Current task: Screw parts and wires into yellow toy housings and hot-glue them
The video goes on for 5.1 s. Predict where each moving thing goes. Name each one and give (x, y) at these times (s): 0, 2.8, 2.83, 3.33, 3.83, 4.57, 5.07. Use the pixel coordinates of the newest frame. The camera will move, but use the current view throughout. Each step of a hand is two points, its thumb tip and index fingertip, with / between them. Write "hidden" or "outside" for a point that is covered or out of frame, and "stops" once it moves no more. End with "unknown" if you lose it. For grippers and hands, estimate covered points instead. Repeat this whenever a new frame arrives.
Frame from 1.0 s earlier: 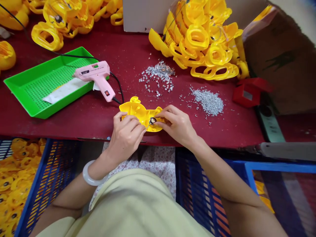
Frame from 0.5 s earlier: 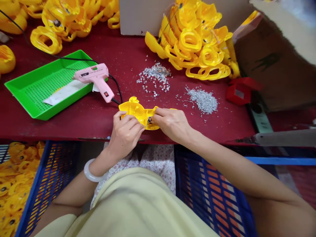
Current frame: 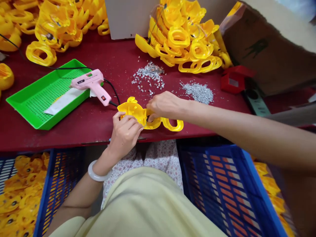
gray electric screwdriver: (294, 117) (297, 130) (298, 130) (283, 149) (264, 173) (253, 167) (223, 131)
left hand: (142, 127)/(141, 129) (141, 94)/(144, 96) (142, 96)/(145, 98) (161, 103)/(164, 105) (170, 150)/(166, 151) (173, 149)/(168, 149) (162, 145)/(162, 140)
right hand: (148, 120)/(152, 112) (257, 120)/(273, 116) (256, 121)/(274, 116) unknown

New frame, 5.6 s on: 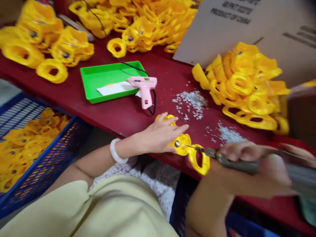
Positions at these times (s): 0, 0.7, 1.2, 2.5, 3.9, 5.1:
gray electric screwdriver: (264, 168) (282, 153) (261, 134) hidden outside (268, 173)
left hand: (176, 151)/(189, 129) (179, 149)/(189, 130) (180, 149)/(188, 130) (192, 108)/(194, 108) (184, 171)/(183, 171) (178, 150)/(189, 133)
right hand: (262, 153)/(275, 150) (236, 136)/(251, 133) (224, 125)/(234, 126) (309, 234)/outside unknown

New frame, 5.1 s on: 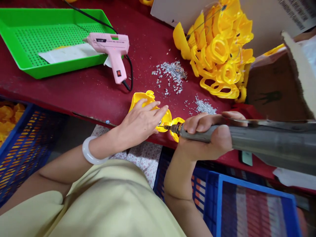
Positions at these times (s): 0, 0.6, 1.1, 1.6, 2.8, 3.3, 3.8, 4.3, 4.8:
yellow toy housing with ring handle: (159, 118) (159, 120) (157, 120) (153, 120) (150, 126) (153, 127) (154, 126) (154, 123) (157, 125)
gray electric screwdriver: (249, 138) hidden (297, 165) hidden (312, 174) (312, 174) outside (315, 98) outside
left hand: (156, 127)/(167, 108) (156, 129)/(165, 110) (150, 128)/(151, 126) (137, 121)/(128, 112) (151, 112)/(147, 115) (158, 116)/(163, 114) (162, 111)/(166, 112) (160, 110)/(163, 109) (163, 113)/(167, 106)
right hand: (219, 125)/(232, 118) (202, 122)/(206, 113) (264, 141)/(280, 139) (237, 163)/(242, 146) (164, 130)/(164, 126) (168, 121)/(162, 120) (290, 173)/(297, 163) (249, 90)/(256, 92) (282, 104)/(288, 102)

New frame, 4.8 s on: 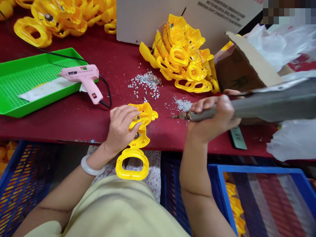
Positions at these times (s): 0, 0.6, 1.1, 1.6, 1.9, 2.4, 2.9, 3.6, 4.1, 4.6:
yellow toy housing with ring handle: (138, 135) (141, 133) (141, 133) (140, 137) (139, 136) (142, 135) (143, 135) (145, 136) (144, 136) (140, 137)
gray electric screwdriver: (249, 107) (250, 169) (238, 167) (228, 144) (222, 128) (221, 107) (217, 101) (219, 85) (258, 116) (241, 136)
left hand: (141, 123)/(142, 116) (160, 152)/(159, 152) (157, 151)/(157, 149) (143, 130)/(141, 116) (138, 117)/(138, 116) (143, 118)/(141, 121) (143, 118)/(142, 120) (146, 115)/(142, 120) (144, 118)/(140, 116) (120, 113)/(120, 103)
right hand: (222, 98)/(227, 94) (303, 171)/(289, 142) (287, 170)/(275, 142) (250, 139)/(258, 123) (231, 119)/(237, 105) (199, 96)/(206, 97) (177, 97)/(180, 93) (160, 100)/(163, 96) (204, 104)/(212, 101) (221, 131)/(239, 123)

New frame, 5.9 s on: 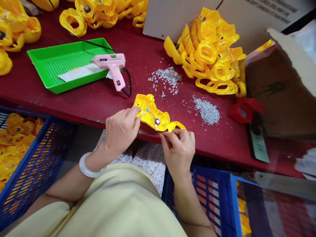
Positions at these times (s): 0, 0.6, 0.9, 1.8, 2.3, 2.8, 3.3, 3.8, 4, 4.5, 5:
yellow toy housing with ring handle: (156, 118) (156, 118) (156, 118) (155, 117) (153, 117) (149, 116) (151, 116) stops
left hand: (139, 118)/(139, 114) (149, 123)/(148, 123) (152, 124)/(155, 119) (154, 125)/(150, 126) (147, 121)/(150, 122) (151, 125)/(152, 124) (151, 126)/(151, 127) (151, 125)/(151, 127) (150, 126)/(149, 129) (152, 127)/(152, 130) (153, 129)/(154, 133)
right hand: (162, 134)/(162, 134) (162, 132)/(162, 134) (161, 131)/(161, 135) (165, 128)/(165, 127) (164, 120)/(163, 119) (157, 117)/(158, 119) (154, 124)/(154, 126) (162, 122)/(162, 126) (172, 121)/(172, 125) stops

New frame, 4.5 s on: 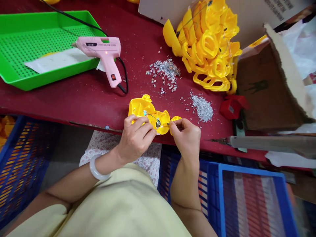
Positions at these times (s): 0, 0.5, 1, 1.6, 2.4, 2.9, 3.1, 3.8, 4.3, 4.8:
yellow toy housing with ring handle: (154, 119) (153, 119) (152, 119) (155, 119) (155, 119) (156, 118) (156, 119) (156, 121) (175, 120) (145, 132)
left hand: (155, 131)/(154, 134) (156, 133)/(156, 136) (155, 132)/(154, 135) (155, 131)/(155, 133) (155, 131)/(154, 133) (154, 132)/(155, 133) (153, 132)/(155, 132) (141, 105)/(147, 96) (148, 133)/(143, 117) (155, 154)/(155, 116)
right hand: (171, 123)/(171, 126) (170, 123)/(171, 127) (168, 122)/(168, 122) (175, 130)/(169, 125) (165, 129)/(157, 126) (164, 128)/(156, 126) (167, 131)/(157, 129) (175, 132)/(169, 127) (165, 141)/(162, 134) (165, 131)/(156, 126)

